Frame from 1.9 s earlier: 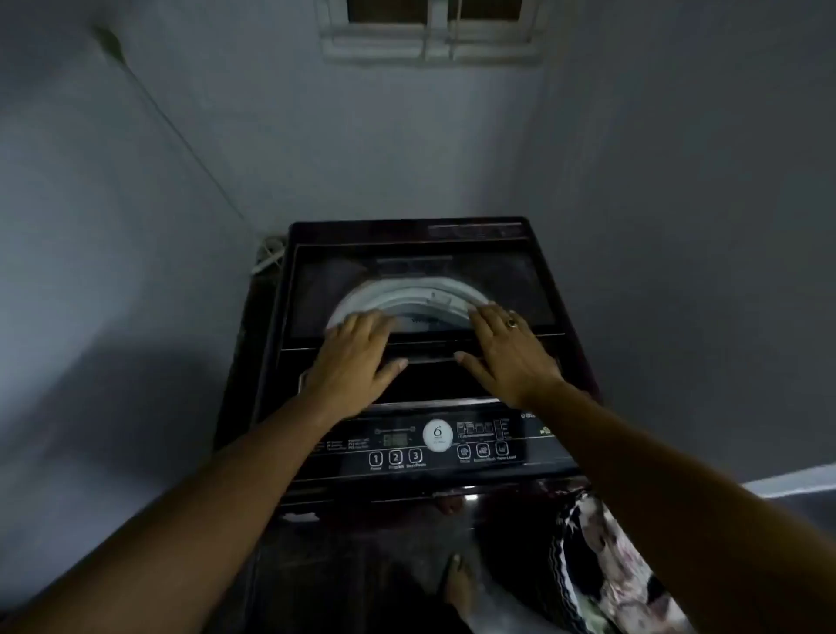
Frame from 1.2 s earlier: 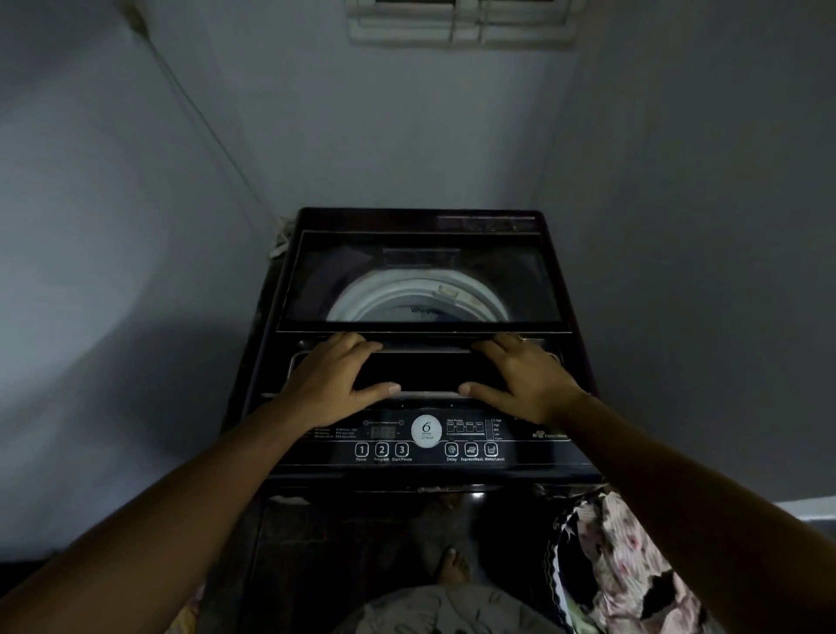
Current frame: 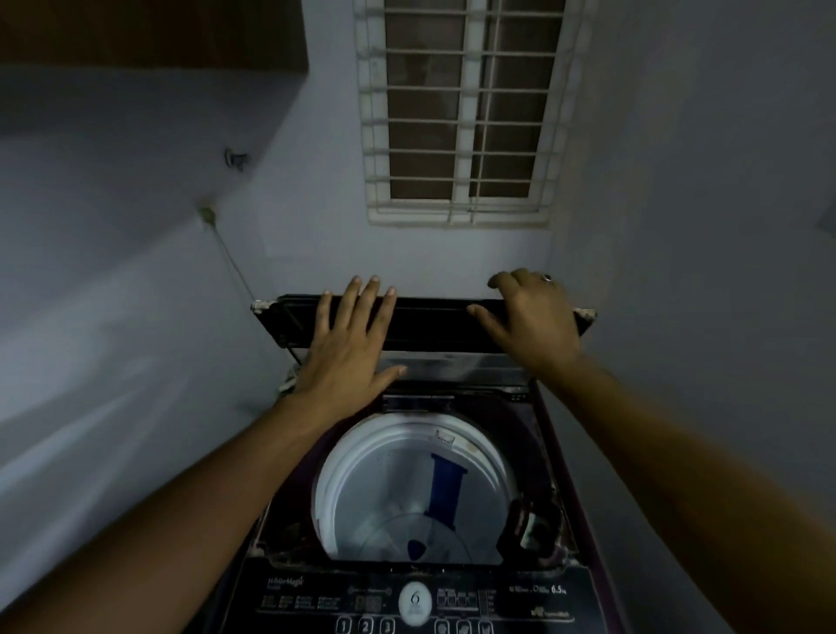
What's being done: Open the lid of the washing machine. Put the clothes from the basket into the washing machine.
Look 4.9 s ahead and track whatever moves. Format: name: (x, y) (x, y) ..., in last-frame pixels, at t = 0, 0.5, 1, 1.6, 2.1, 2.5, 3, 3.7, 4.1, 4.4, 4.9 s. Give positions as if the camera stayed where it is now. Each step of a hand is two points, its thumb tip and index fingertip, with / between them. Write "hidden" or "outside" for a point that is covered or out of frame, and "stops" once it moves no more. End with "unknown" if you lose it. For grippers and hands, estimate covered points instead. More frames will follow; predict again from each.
washing machine lid: (421, 345) (423, 332) (424, 322) (425, 321) (425, 320) (427, 309) stops
left hand: (404, 363)/(386, 292) (407, 325)/(389, 255) (389, 301)/(376, 246) (394, 289)/(382, 231) (391, 289)/(384, 235) (394, 321)/(387, 267) (444, 411)/(440, 355) outside/(735, 619) outside outside outside
right hand: (475, 307)/(497, 289) (457, 332)/(476, 280) (450, 299)/(469, 245) (444, 285)/(461, 230) (448, 292)/(458, 240) (461, 326)/(472, 274) (531, 440)/(546, 389) outside outside outside outside

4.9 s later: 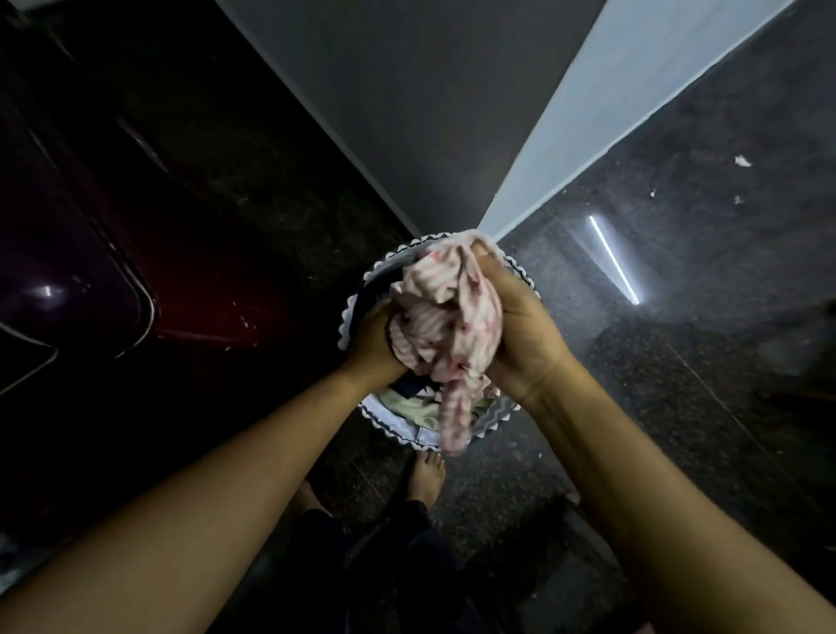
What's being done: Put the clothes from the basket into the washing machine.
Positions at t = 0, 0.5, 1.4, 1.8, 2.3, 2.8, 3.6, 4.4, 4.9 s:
pink striped garment: (447, 320) (452, 314) hidden hidden hidden outside outside outside outside
left hand: (434, 350)/(409, 306) (433, 271)/(444, 259) unknown
right hand: (469, 255)/(427, 265) (491, 350)/(518, 281) unknown

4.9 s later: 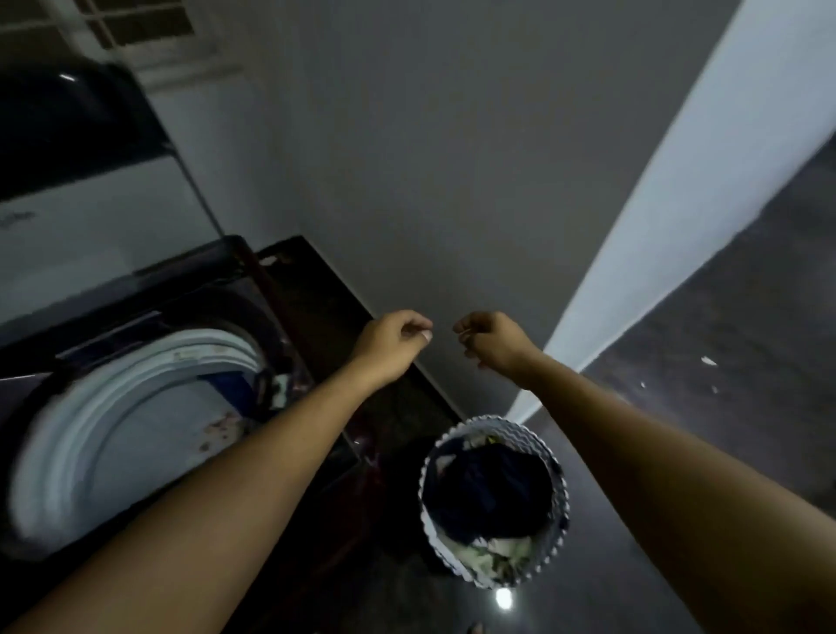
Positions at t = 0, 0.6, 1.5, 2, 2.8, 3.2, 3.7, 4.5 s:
dark navy trousers: (487, 493) (487, 493) (486, 476) (504, 473) (535, 363) (559, 281) (539, 222) (445, 244)
left hand: (428, 334)/(431, 328) (483, 462)/(483, 460) (476, 429)/(484, 435) (495, 479)/(481, 431) (573, 319)/(575, 291) (513, 244)/(518, 198) (593, 200)/(561, 184) (350, 130)/(371, 162)
right hand: (472, 343)/(454, 334) (524, 475)/(513, 467) (501, 500)/(507, 452) (530, 439)/(523, 441) (545, 445)/(548, 347) (611, 260)/(602, 240) (616, 287)/(626, 187) (561, 298)/(539, 293)

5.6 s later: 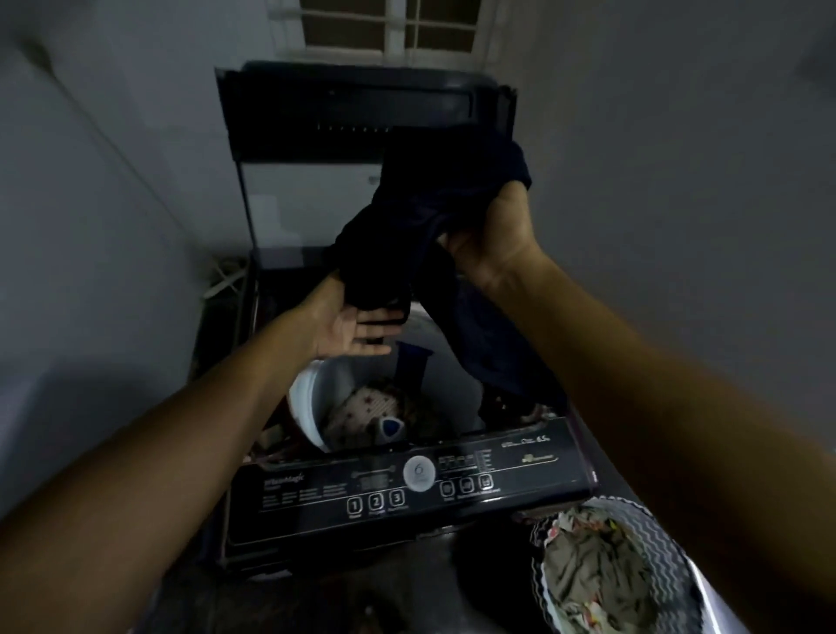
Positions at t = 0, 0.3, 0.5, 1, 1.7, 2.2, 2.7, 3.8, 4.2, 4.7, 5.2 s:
dark navy trousers: (438, 235) (404, 323) (401, 377) (419, 428) stops
khaki garment: (594, 565) (594, 565) (594, 565) (594, 565) (594, 565) (594, 565) (596, 571) (617, 551) (672, 535) (800, 472) (717, 344)
left hand: (360, 264)/(395, 299) (356, 332)/(367, 351) (369, 364)/(367, 375) (363, 399)/(352, 413) (566, 322)/(570, 329) (716, 495)/(712, 497) (612, 567)/(603, 557) (617, 541)/(605, 523) (719, 578)/(687, 545) outside (793, 335)/(775, 328)
right hand: (480, 180)/(449, 163) (449, 282)/(429, 281) (449, 355)/(442, 348) (447, 396)/(445, 386) (601, 352)/(595, 348) (736, 534)/(722, 529) (636, 593)/(645, 575) (687, 569)/(681, 563) (741, 548)/(738, 542) (832, 625)/outside outside

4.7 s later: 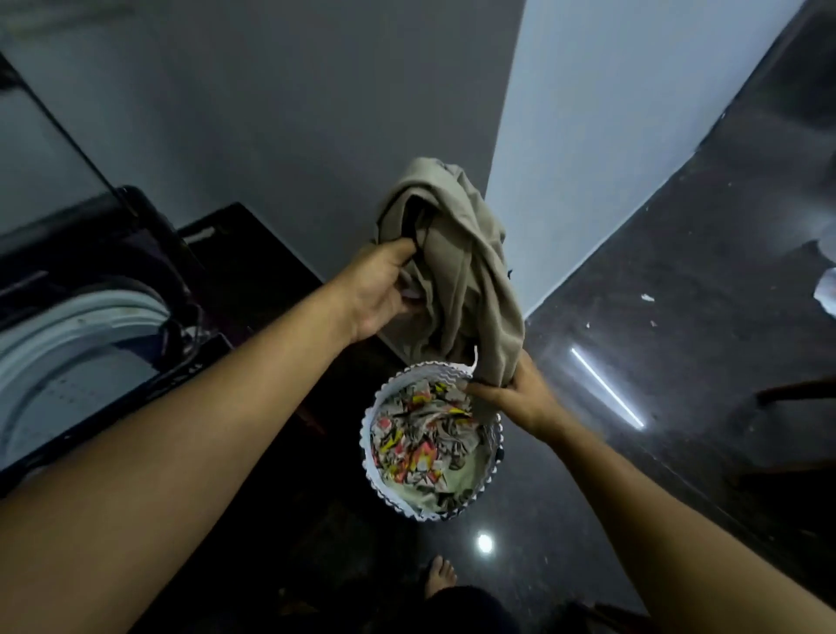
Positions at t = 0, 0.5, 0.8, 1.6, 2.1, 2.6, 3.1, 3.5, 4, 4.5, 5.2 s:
khaki garment: (451, 268) (275, 189) (72, 192) (120, 386) (126, 403) (117, 407) stops
colourful patterned cloth: (425, 438) (425, 438) (425, 438) (425, 438) (425, 438) (425, 438) (425, 438) (425, 438) (429, 431) (437, 415) (436, 411)
left hand: (430, 247)/(437, 251) (167, 142)/(200, 144) outside (4, 391)/(18, 383) (10, 393)/(20, 386) (48, 289)/(56, 283) (343, 296)/(348, 297) (428, 396)/(429, 399) (424, 433)/(420, 416) (426, 421)/(420, 409) (419, 392)/(440, 394)
right hand: (459, 381)/(477, 337) (360, 189)/(334, 189) (159, 187)/(131, 187) (97, 345)/(113, 343) (108, 350)/(116, 349) (122, 279)/(132, 281) (381, 304)/(384, 309) (462, 411)/(467, 411) (449, 440)/(449, 404) (455, 405)/(450, 411) (443, 426)/(447, 416)

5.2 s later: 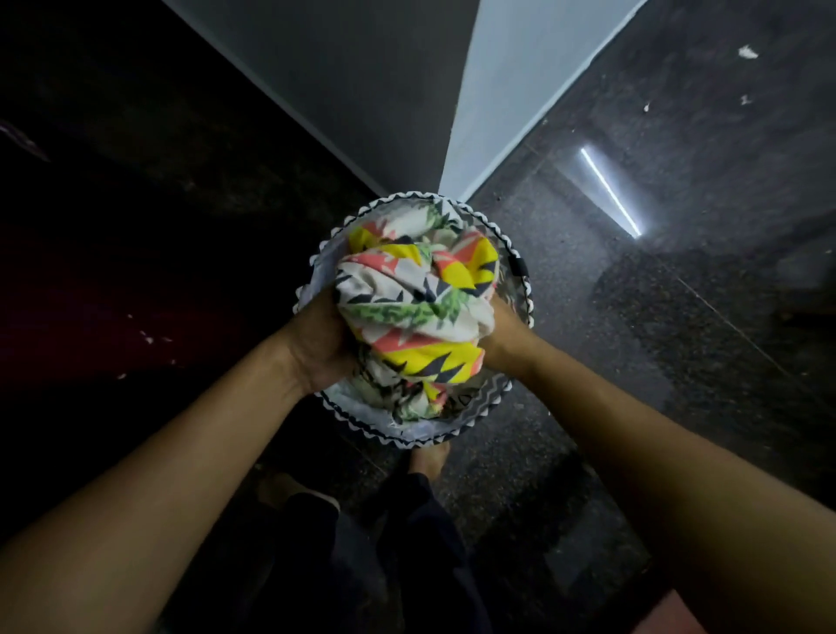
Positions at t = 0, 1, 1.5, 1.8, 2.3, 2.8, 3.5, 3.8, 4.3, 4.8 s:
colourful patterned cloth: (415, 301) (381, 257) (377, 207) (404, 228) hidden hidden hidden outside outside hidden
left hand: (376, 270)/(420, 277) (358, 257)/(366, 265) (284, 188)/(348, 202) (256, 211)/(317, 260) unknown
right hand: (430, 326)/(437, 294) (430, 289)/(464, 253) (479, 280)/(468, 261) (519, 215)/(507, 193) unknown

